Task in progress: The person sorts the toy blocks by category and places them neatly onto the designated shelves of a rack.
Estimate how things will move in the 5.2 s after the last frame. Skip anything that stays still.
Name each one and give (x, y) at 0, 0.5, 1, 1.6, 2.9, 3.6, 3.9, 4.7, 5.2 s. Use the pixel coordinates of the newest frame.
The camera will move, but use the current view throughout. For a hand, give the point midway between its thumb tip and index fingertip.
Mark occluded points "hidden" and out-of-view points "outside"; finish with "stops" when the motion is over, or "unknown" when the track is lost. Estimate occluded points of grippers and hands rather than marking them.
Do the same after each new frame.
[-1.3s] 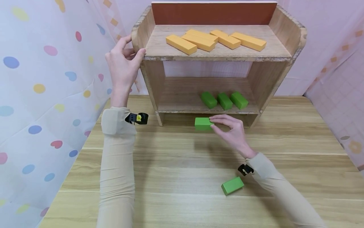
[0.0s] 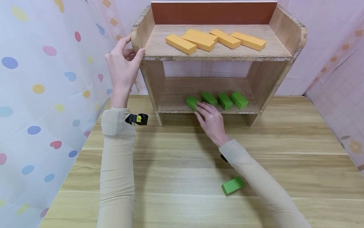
green block: (233, 186) (233, 186) (233, 186) (233, 186) (233, 186) (230, 176) (228, 168) (217, 138) (203, 127)
right hand: (187, 109) (185, 109) (184, 109) (194, 132) (228, 188) (225, 174) (224, 166) (213, 141) (200, 130)

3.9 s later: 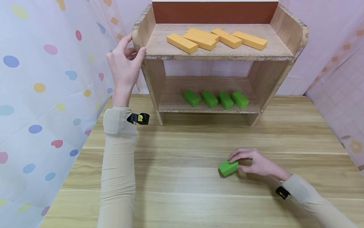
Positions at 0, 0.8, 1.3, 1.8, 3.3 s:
green block: (229, 167) (218, 137) (204, 127) (193, 115) (180, 103)
right hand: (224, 166) (214, 140) (201, 130) (189, 118) (172, 110)

